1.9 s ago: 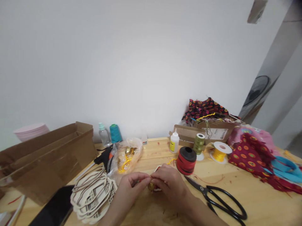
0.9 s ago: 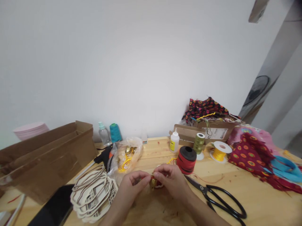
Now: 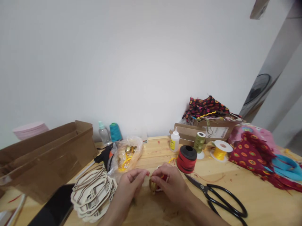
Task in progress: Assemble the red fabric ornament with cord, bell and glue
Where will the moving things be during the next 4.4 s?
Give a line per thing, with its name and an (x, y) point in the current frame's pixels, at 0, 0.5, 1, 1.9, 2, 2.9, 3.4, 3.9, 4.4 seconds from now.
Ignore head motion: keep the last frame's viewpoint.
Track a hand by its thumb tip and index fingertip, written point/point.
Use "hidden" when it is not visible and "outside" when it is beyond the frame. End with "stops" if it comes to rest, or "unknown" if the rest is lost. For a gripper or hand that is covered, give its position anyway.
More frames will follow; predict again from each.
left hand: (147, 169)/(149, 176) (153, 175)/(154, 177) (153, 177)/(153, 179) (152, 178)/(154, 181) (152, 179)/(153, 181) (152, 179)/(155, 184) (152, 178)/(152, 181) (150, 174)/(152, 169) (152, 172)/(151, 188)
right hand: (153, 177)/(151, 180) (152, 176)/(151, 183) (153, 177)/(150, 182) (154, 176)/(149, 182) (153, 175)/(149, 184) (154, 177)/(148, 185) (154, 174)/(151, 188) (154, 174)/(153, 178) (155, 173)/(153, 177)

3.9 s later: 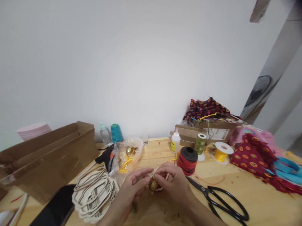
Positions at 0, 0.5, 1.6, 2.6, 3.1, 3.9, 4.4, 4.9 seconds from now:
gold bell with tassel: (153, 185) (156, 187) hidden hidden hidden (155, 177) (154, 179) (155, 180)
left hand: (151, 175)/(153, 171) (153, 173)/(152, 189) (154, 171)/(152, 186) (153, 169)/(152, 187) (152, 171)/(153, 188) (146, 170)/(150, 160) (150, 173)/(151, 162) (153, 172)/(156, 169)

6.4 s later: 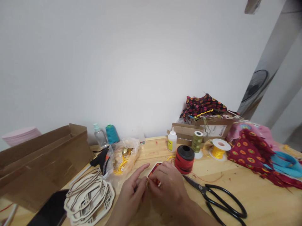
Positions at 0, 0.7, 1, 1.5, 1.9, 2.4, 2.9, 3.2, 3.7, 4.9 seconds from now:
gold bell with tassel: (149, 184) (149, 184) (149, 184) (151, 180) (150, 183) (153, 183) (152, 180) (151, 177) (151, 187) (149, 196)
left hand: (146, 176)/(147, 165) (146, 175)/(147, 164) (146, 175)/(147, 165) (146, 176)/(149, 167) (148, 177)/(152, 176) (149, 179)/(153, 182) (148, 180)/(153, 185) (148, 177)/(152, 170) (150, 181)/(155, 177) (149, 185)/(153, 194)
right hand: (151, 178)/(153, 185) (150, 178)/(152, 184) (151, 177)/(152, 184) (152, 171)/(150, 178) (150, 175)/(148, 179) (153, 173)/(151, 178) (154, 171)/(153, 176) (155, 171)/(152, 175) (152, 179)/(151, 180) (147, 184)/(151, 186)

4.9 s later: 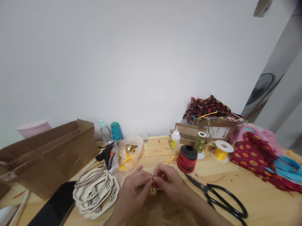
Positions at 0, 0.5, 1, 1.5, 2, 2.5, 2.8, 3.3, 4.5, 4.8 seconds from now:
gold bell with tassel: (153, 190) (153, 192) (148, 192) (149, 188) (150, 189) (148, 190) (148, 187) (149, 186) (150, 187) (144, 181)
left hand: (153, 181)/(157, 189) (153, 178)/(157, 182) (153, 176)/(157, 184) (155, 174)/(159, 184) (157, 178)/(160, 183) (154, 173)/(158, 184) (155, 174)/(157, 182) (153, 175)/(157, 172) (155, 174)/(162, 180) (146, 168)/(149, 170)
right hand: (151, 180)/(155, 182) (155, 177)/(152, 174) (153, 178)/(151, 179) (154, 170)/(154, 179) (158, 173)/(156, 180) (156, 172)/(154, 180) (155, 171)/(153, 178) (152, 177)/(150, 173) (155, 173)/(151, 174) (155, 198)/(152, 160)

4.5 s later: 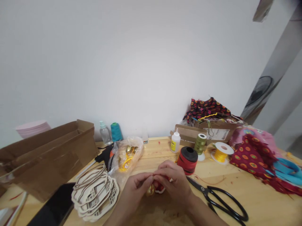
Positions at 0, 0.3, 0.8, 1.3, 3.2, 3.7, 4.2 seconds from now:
red fabric ornament with wooden frame: (159, 183) (160, 179) (168, 170) (162, 158) (156, 163) stops
gold bell with tassel: (150, 190) (144, 183) (147, 187) (155, 189) (163, 181) stops
black scissors: (216, 197) (216, 197) (216, 197) (216, 197) (216, 197) (242, 192) (266, 187)
left hand: (156, 176)/(162, 182) (146, 170)/(150, 172) (133, 172)/(140, 167) (127, 165)/(156, 155) (170, 207)/(168, 191) unknown
right hand: (156, 175)/(152, 176) (155, 200)/(153, 162) (168, 191)/(156, 158) (160, 151)/(155, 152) unknown

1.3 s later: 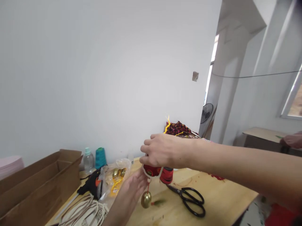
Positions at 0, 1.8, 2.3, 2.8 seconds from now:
red fabric ornament with wooden frame: (152, 169) (144, 181) stops
gold bell with tassel: (146, 200) (152, 195) stops
black scissors: (187, 197) (187, 197) (202, 188) (214, 180)
left hand: (136, 173)/(149, 166) (158, 216)/(156, 203) unknown

